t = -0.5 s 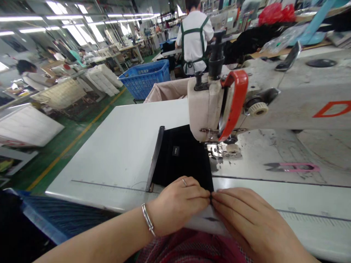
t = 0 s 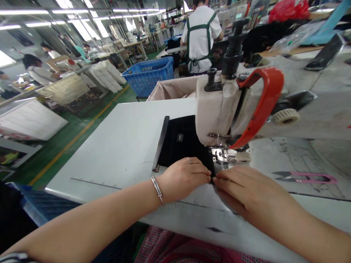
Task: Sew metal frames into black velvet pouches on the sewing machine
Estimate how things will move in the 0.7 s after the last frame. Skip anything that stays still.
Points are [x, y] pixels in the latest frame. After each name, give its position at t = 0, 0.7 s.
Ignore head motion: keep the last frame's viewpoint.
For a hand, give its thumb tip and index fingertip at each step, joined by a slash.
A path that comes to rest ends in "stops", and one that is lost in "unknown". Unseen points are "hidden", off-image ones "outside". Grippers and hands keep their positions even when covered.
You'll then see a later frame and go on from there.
black velvet pouch: [184, 145] [181, 126]
left hand: [207, 181]/[213, 183] [202, 150]/[208, 153]
right hand: [221, 190]/[215, 186] [221, 171]/[214, 164]

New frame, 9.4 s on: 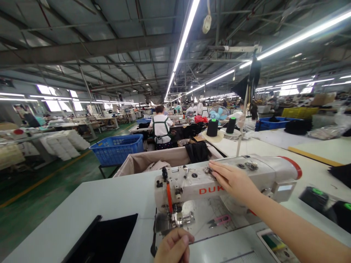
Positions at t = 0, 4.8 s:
right hand: [217, 175]/[209, 165] [227, 181]/[222, 171]

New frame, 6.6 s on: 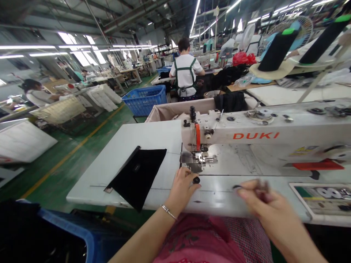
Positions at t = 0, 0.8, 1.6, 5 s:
pink thread snips: [263, 191] [227, 189] [225, 198] [249, 186]
metal bobbin case: hidden [210, 197] [195, 193] hidden
left hand: [200, 187]/[200, 176] [212, 196]/[210, 192] [197, 197]/[196, 188] unknown
right hand: [229, 190]/[231, 194] [214, 184]/[213, 187] [212, 206]/[208, 185] [238, 181]/[232, 176]

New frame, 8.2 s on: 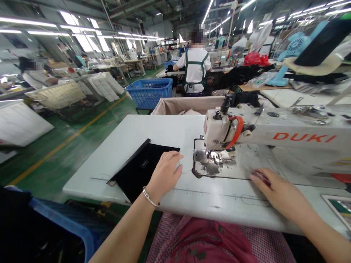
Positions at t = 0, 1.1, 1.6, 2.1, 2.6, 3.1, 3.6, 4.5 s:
black velvet pouch: [143, 169] [150, 182] [148, 181] [99, 170] [182, 152] [184, 147] [184, 146] [184, 141]
pink thread snips: [262, 178] [195, 191] [239, 180] [271, 184] stops
left hand: [182, 167]/[186, 159] [184, 194]/[184, 196] [175, 213]/[178, 187] [125, 169]/[126, 157] [204, 175]/[212, 164] [204, 168]/[208, 158] [208, 167]/[212, 167] [204, 160]/[210, 162]
right hand: [251, 179]/[253, 176] [198, 193]/[192, 186] [235, 184]/[232, 175] [230, 172]/[222, 166] [220, 172]/[213, 168] [217, 171]/[211, 168] [220, 170]/[215, 167] [219, 169]/[213, 163]

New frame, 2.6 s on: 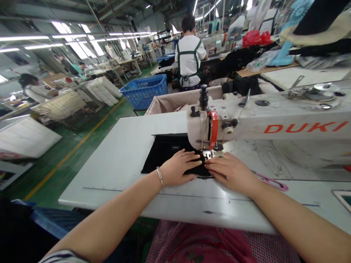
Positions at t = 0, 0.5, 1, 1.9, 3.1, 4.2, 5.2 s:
black velvet pouch: [171, 153] [173, 147] [173, 146] [173, 140] [164, 152] [186, 205] [185, 194]
left hand: [196, 177]/[204, 164] [196, 168]/[201, 156] [199, 167]/[204, 167] [196, 159]/[202, 161] [192, 155]/[200, 152] [195, 161]/[203, 159] [196, 248]/[212, 238]
right hand: [212, 172]/[205, 168] [210, 171]/[203, 168] [212, 170]/[206, 167] [212, 168]/[205, 162] [218, 162]/[216, 160] [212, 170]/[204, 167] [218, 239]/[211, 254]

